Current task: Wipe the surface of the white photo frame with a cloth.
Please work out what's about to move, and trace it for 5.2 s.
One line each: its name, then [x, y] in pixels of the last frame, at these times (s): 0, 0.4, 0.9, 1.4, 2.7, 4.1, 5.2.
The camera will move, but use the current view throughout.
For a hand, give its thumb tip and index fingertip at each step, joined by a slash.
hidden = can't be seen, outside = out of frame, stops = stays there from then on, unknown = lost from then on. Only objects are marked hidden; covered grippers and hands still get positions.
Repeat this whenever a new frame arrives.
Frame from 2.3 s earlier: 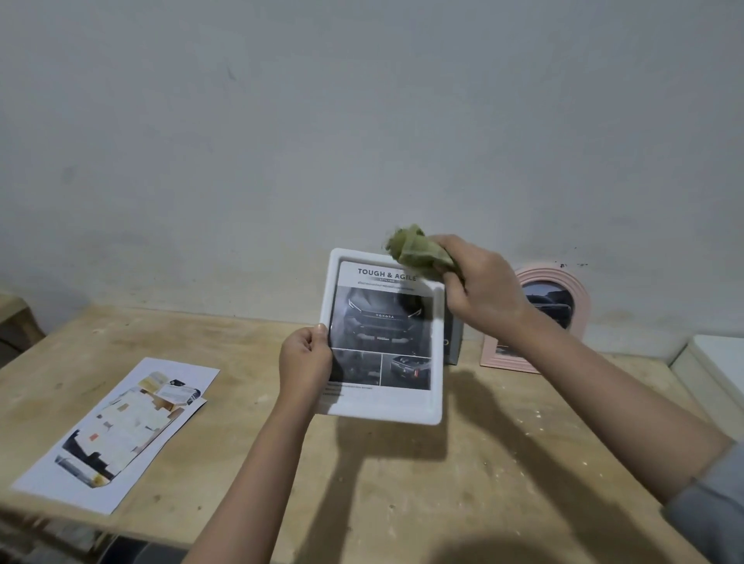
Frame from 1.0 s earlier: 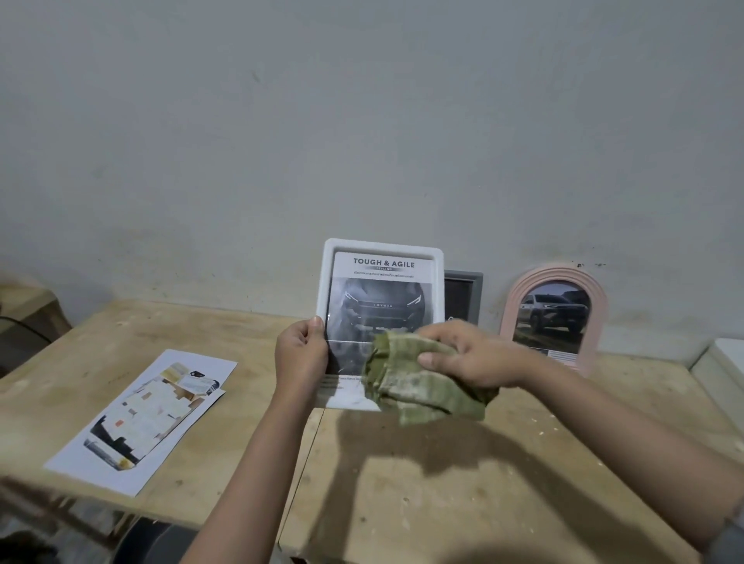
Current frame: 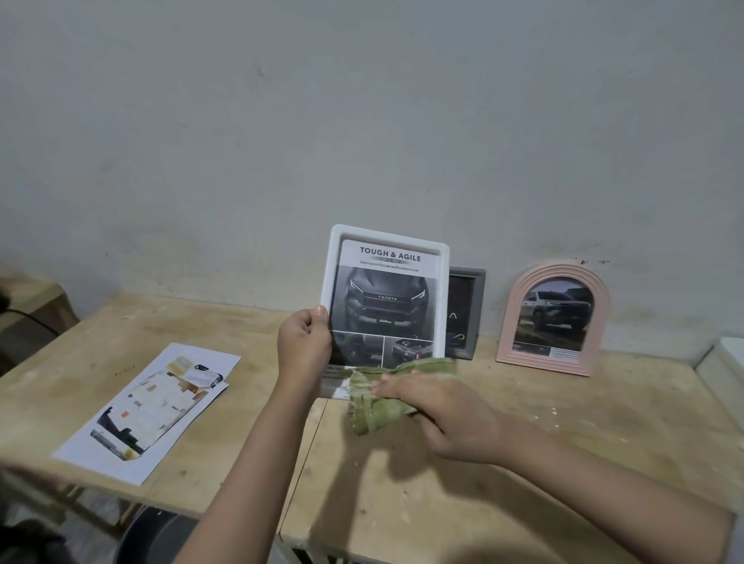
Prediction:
white photo frame: [382, 312] [402, 327] [416, 330] [409, 305] [405, 306] [405, 344] [384, 295]
green cloth: [389, 393] [426, 260] [412, 279] [386, 356] [393, 317] [384, 244] [429, 230]
left hand: [317, 304]/[326, 334] [336, 308]/[341, 338] [350, 308]/[357, 336] [352, 294]/[355, 303] [343, 303]/[353, 322] [354, 301]/[352, 329] [321, 280]/[331, 309]
right hand: [422, 413]/[374, 392] [446, 276]/[419, 258] [411, 314]/[388, 268] [403, 382]/[362, 363] [403, 348]/[363, 320] [407, 261]/[381, 239] [470, 253]/[439, 208]

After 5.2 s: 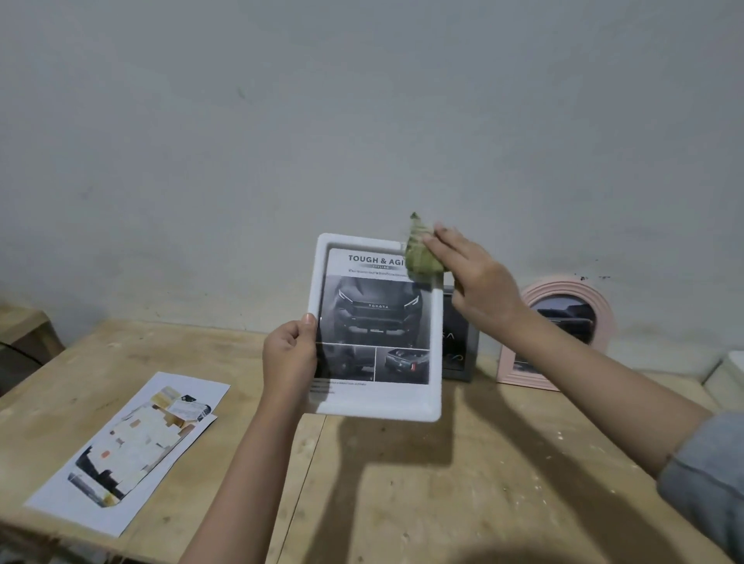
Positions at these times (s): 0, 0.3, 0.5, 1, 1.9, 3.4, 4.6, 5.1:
white photo frame: [375, 327] [366, 312] [352, 308] [318, 293] [334, 326] [367, 357] [187, 359] [201, 356]
green cloth: [422, 256] [413, 286] [408, 329] [429, 366] [387, 380] [332, 396] [266, 331] [278, 332]
left hand: [308, 313]/[319, 344] [300, 304]/[311, 334] [287, 301]/[297, 328] [268, 307]/[288, 324] [320, 341]/[315, 348] [319, 341]/[336, 352] [143, 368]/[147, 364] [160, 362]/[168, 358]
right hand: [466, 279]/[431, 233] [453, 321]/[416, 281] [448, 357]/[406, 323] [467, 371]/[425, 346] [414, 409]/[385, 364] [377, 418]/[325, 391] [302, 340]/[287, 337] [288, 362]/[293, 342]

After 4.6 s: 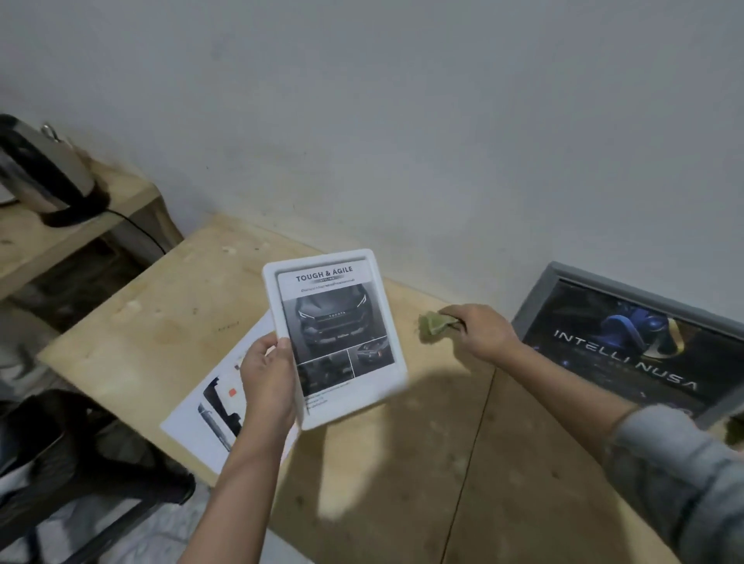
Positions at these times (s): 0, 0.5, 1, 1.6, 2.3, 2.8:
white photo frame: [335, 336] [342, 324] [434, 344] outside outside outside
green cloth: [439, 324] [428, 306] [468, 335] [557, 400] hidden hidden
left hand: [285, 339]/[289, 333] [295, 320]/[304, 317] [386, 325]/[389, 325] outside outside outside
right hand: [459, 325]/[436, 312] [419, 332]/[426, 306] [493, 334]/[478, 347] outside outside outside

